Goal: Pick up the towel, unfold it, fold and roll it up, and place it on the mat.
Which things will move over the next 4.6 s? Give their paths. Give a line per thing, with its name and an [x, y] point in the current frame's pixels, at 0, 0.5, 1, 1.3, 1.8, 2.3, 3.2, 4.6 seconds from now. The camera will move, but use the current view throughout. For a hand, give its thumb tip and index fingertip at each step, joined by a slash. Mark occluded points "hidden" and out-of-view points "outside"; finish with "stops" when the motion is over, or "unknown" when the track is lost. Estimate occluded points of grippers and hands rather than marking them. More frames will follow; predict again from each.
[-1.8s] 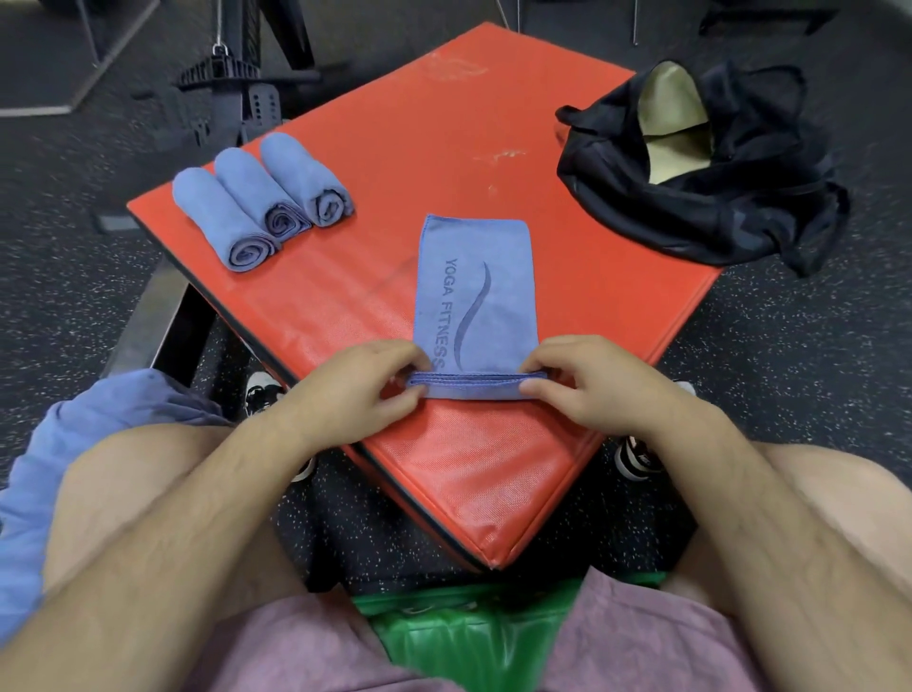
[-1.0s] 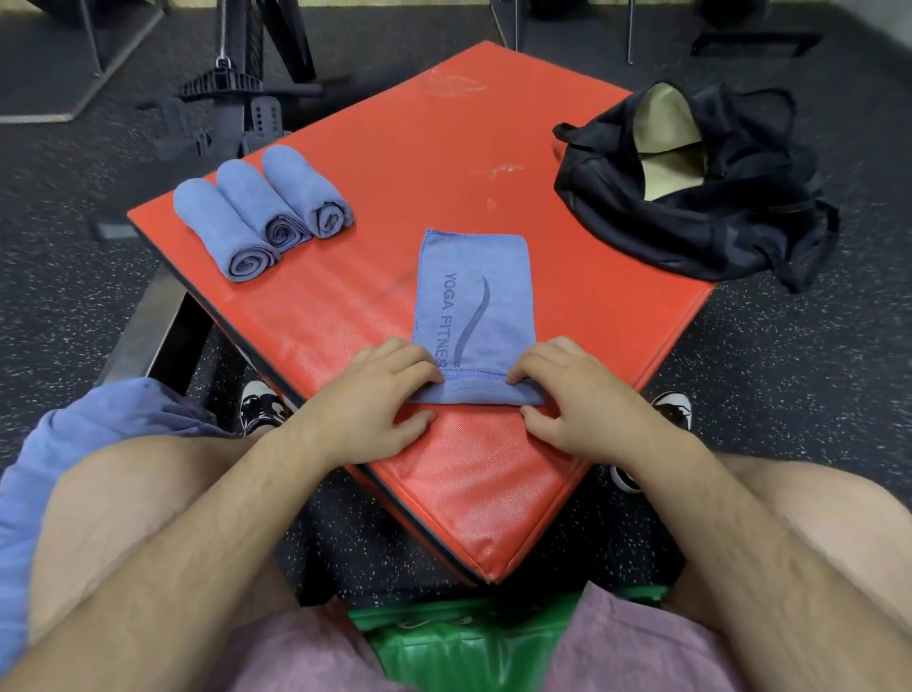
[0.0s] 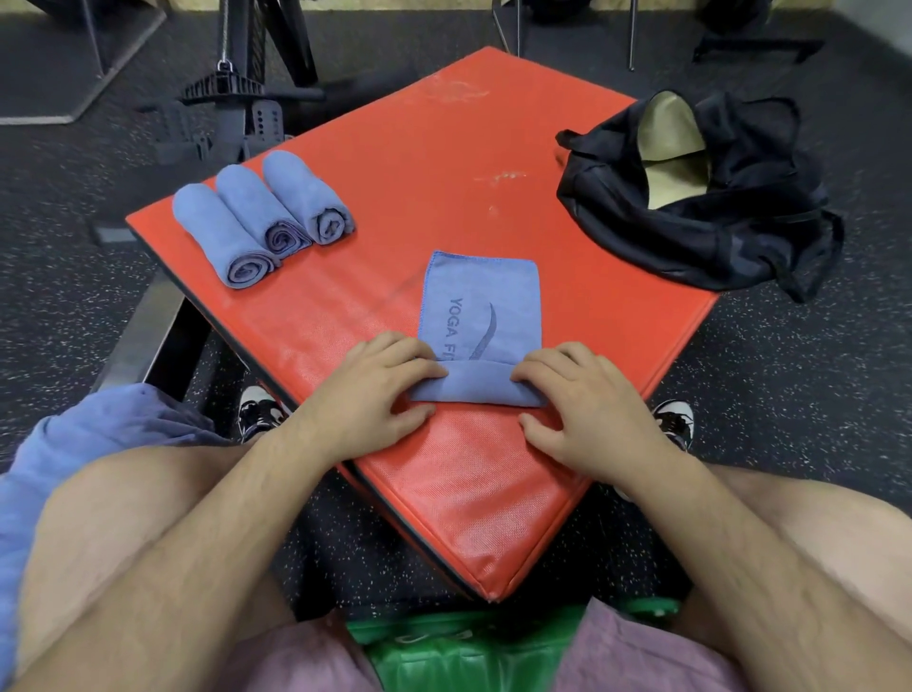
blue towel: [480, 337] [482, 361] [480, 350] [481, 379] [484, 361] [493, 342] [491, 276] [401, 194]
left hand: [431, 407]/[442, 374] [433, 384]/[442, 373] [444, 396]/[444, 354] [446, 378]/[431, 384] [463, 386]/[451, 355] [470, 358]/[472, 330] [483, 305]/[483, 245] [397, 204]/[376, 157]
right hand: [527, 418]/[519, 384] [534, 394]/[526, 392] [526, 404]/[516, 356] [528, 397]/[521, 374] [518, 365]/[515, 352] [510, 342]/[509, 319] [501, 302]/[507, 253] [446, 202]/[454, 163]

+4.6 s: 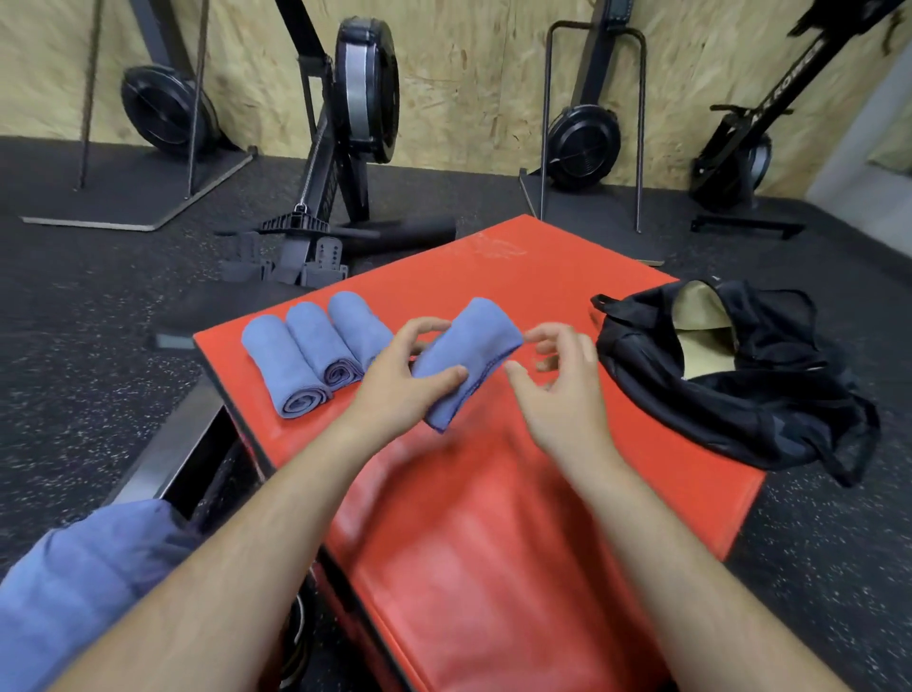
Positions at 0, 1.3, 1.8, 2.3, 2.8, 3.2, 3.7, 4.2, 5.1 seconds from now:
blue towel: [467, 357] [392, 311] [407, 319] stops
blue towel: hidden hidden [31, 631] [31, 631] [9, 651] outside outside outside [340, 340]
left hand: [466, 369]/[451, 326] [363, 356]/[363, 343] [310, 360]/[310, 348] [10, 586]/[19, 550] outside/[2, 688] [4, 681]/outside outside/[1, 660] outside [20, 28]/[63, 65]
right hand: [510, 370]/[522, 339] [391, 319]/[409, 324] [320, 355]/[329, 346] [58, 550]/[62, 514] [55, 673]/[75, 627] [39, 662]/[34, 615] [35, 655]/outside [51, 533]/[99, 543] [493, 82]/[529, 49]

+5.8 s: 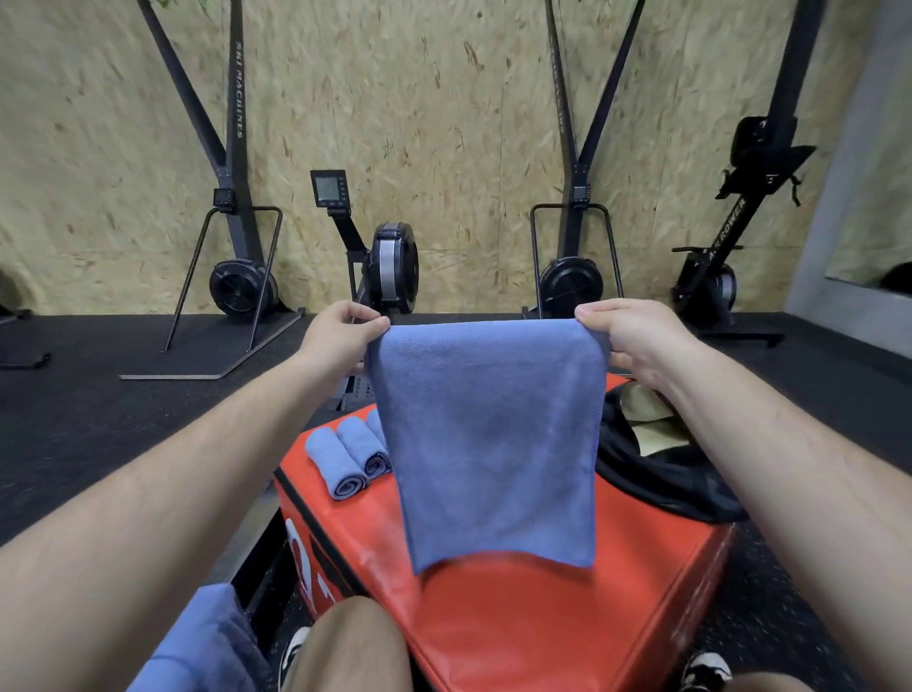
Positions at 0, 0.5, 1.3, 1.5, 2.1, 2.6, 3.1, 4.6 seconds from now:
blue towel: [492, 439] [511, 441] [517, 378] [518, 427] [509, 548] [512, 584] [516, 596] [507, 558]
left hand: [385, 318]/[380, 321] [368, 307]/[382, 311] [429, 323]/[431, 327] [430, 408]/[432, 411] [438, 545]/[432, 552] [463, 558]/[444, 568] [461, 516]/[459, 508] [446, 480]/[438, 482]
right hand: [576, 317]/[574, 314] [617, 348]/[608, 317] [620, 337]/[606, 337] [619, 425]/[611, 423] [592, 573]/[591, 575] [560, 593]/[573, 585] [574, 532]/[576, 526] [568, 485]/[575, 487]

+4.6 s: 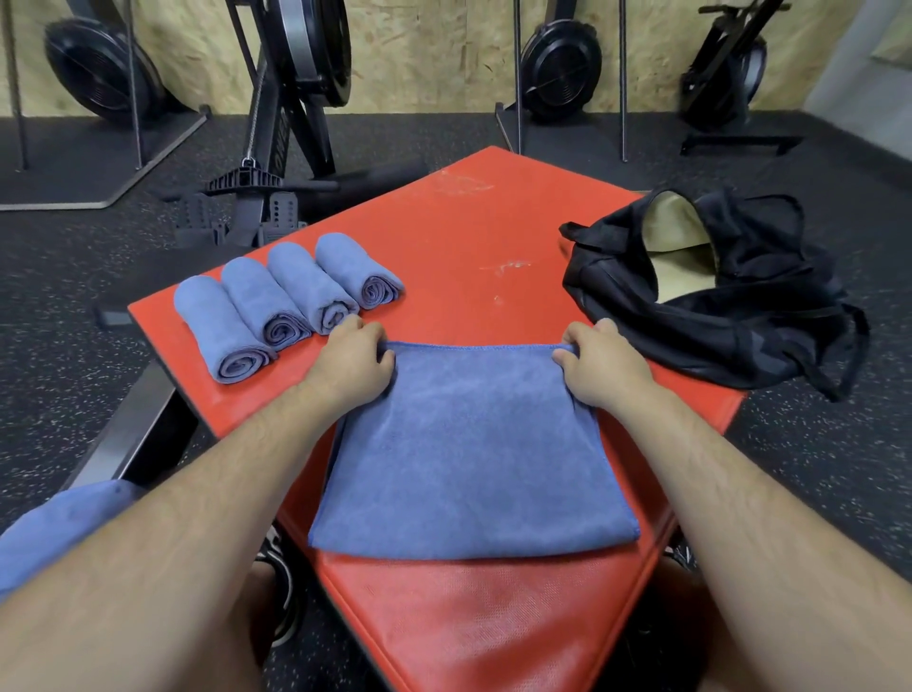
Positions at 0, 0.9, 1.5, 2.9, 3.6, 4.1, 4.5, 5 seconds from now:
blue towel: [473, 448] [486, 383] [488, 414] [482, 496] [479, 417] [478, 421] [472, 424] [480, 425]
left hand: [387, 350]/[376, 353] [310, 221]/[301, 213] outside [330, 451]/[327, 457] [373, 368]/[370, 375] [472, 408]/[475, 378] [409, 410]/[395, 368] [451, 405]/[465, 394]
right hand: [559, 349]/[568, 351] [692, 231]/[692, 224] outside [658, 484]/[650, 484] [587, 374]/[587, 379] [483, 407]/[484, 369] [545, 411]/[560, 371] [466, 434]/[483, 428]

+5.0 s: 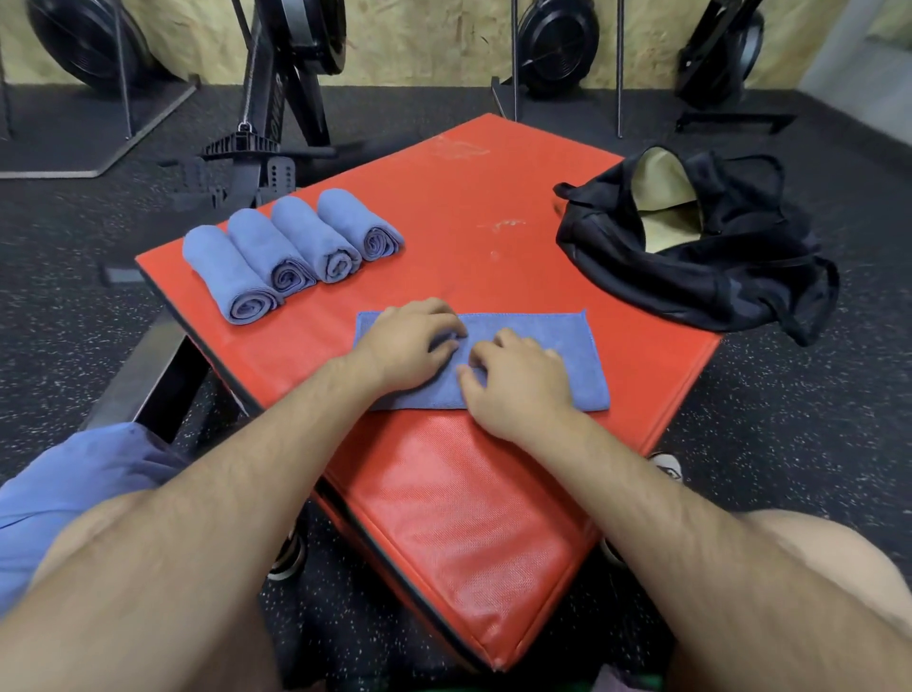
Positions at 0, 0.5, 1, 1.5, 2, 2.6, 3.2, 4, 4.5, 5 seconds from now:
blue towel: [477, 360] [470, 364] [469, 370] [469, 362] [468, 363] [467, 372] [468, 370] [474, 373] [474, 387] [472, 375]
left hand: [451, 342]/[463, 334] [452, 377]/[435, 378] [463, 474]/[459, 442] [446, 441]/[436, 429] [433, 441]/[435, 425] [417, 427]/[429, 414] [416, 438]/[430, 420] [427, 437]/[437, 399] [427, 398]/[428, 390] [444, 405]/[444, 373]
right hand: [465, 364]/[480, 362] [494, 365]/[483, 342] [500, 459]/[496, 440] [519, 450]/[502, 429] [525, 438]/[509, 425] [516, 423]/[503, 409] [529, 434]/[515, 424] [528, 435]/[513, 402] [539, 407]/[514, 394] [518, 407]/[508, 375]

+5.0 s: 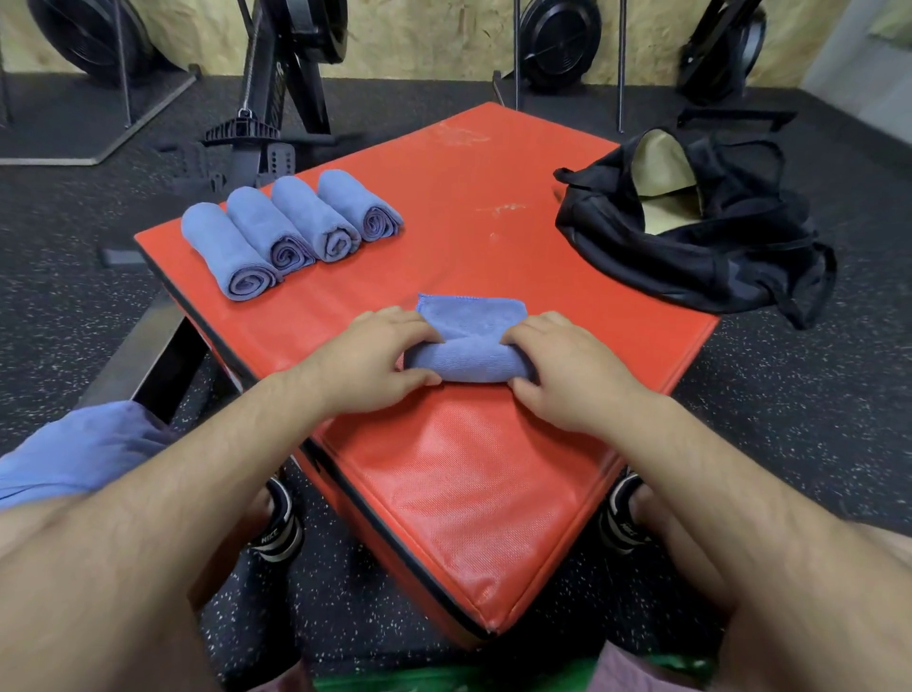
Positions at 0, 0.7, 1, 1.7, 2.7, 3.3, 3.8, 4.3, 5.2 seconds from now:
blue towel: [470, 348] [475, 354] [482, 332] [483, 267] [462, 183] [423, 178] [382, 135] [363, 159] [296, 177]
left hand: [442, 377]/[442, 346] [454, 384]/[454, 334] [456, 335]/[476, 307] [470, 305]/[470, 249] [471, 224]/[457, 188] [427, 199]/[398, 165] [380, 165]/[362, 150] [366, 191]/[357, 193] [20, 410]/[20, 391]
right hand: [515, 381]/[506, 350] [504, 383]/[507, 341] [504, 350]/[507, 332] [504, 307]/[507, 261] [483, 201]/[497, 205] [430, 241]/[447, 191] [406, 186]/[406, 158] [377, 181]/[388, 192] [12, 415]/[28, 387]

